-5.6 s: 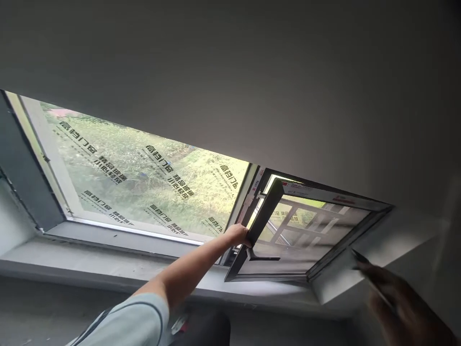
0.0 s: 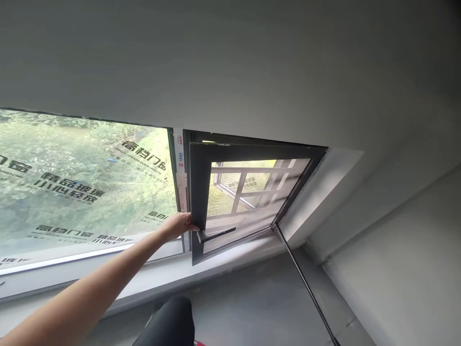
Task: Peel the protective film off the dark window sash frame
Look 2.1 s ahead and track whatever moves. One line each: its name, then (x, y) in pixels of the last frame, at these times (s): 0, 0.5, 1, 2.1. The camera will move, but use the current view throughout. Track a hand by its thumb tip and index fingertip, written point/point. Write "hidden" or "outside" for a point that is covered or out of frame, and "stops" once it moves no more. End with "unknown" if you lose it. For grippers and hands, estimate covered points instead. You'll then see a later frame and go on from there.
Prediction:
dark-framed window screen sash: (249, 199) (256, 186) (252, 187) (243, 184)

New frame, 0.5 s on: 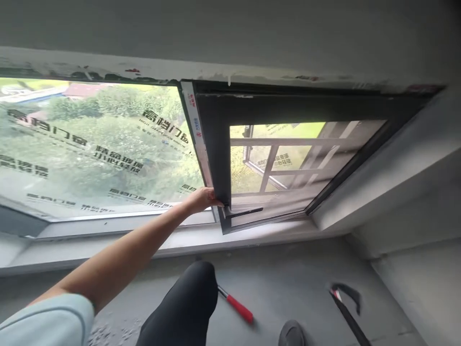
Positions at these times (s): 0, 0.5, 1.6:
dark-framed window screen sash: (288, 163) (283, 163) (271, 159)

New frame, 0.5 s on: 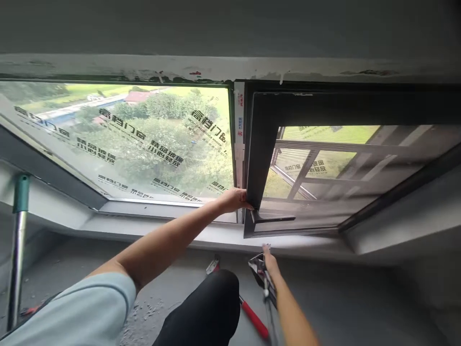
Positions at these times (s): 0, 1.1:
dark-framed window screen sash: (328, 168) (315, 162)

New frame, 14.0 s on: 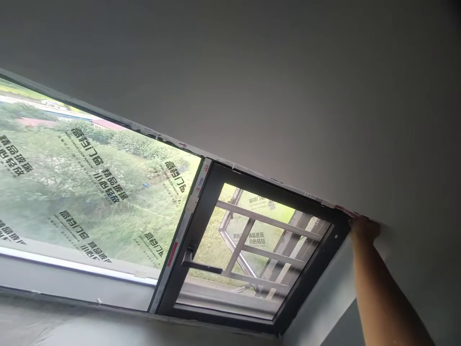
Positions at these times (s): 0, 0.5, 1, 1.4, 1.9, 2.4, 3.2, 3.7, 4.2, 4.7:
protective film strips: hidden (342, 215) (326, 215) (215, 302) (231, 262) (112, 282) hidden hidden hidden hidden

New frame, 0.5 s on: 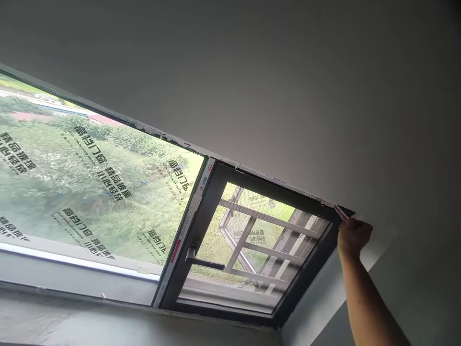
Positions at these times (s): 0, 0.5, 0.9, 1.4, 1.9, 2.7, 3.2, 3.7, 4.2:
protective film strips: (341, 213) (325, 214) (221, 296) (236, 258) (124, 277) hidden hidden hidden hidden
right hand: (349, 222)/(347, 222) (325, 226)/(324, 229) (300, 234)/(301, 237) (241, 273)/(239, 275) (215, 271)/(211, 269) (168, 286)/(167, 291) (190, 156)/(191, 161) (182, 148)/(182, 151) (136, 138)/(138, 141)

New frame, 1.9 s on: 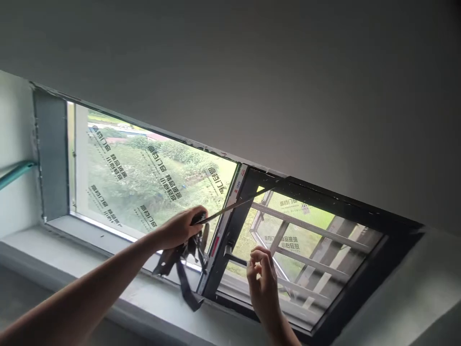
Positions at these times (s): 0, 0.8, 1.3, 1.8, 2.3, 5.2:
protective film strips: (186, 258) outside outside hidden hidden outside
left hand: (203, 226)/(205, 219) (20, 198)/(12, 197) outside outside unknown
right hand: (253, 266)/(250, 263) (213, 274)/(212, 278) (228, 163)/(228, 167) (222, 156)/(222, 159) (188, 151)/(190, 153) (156, 224)/(157, 225)

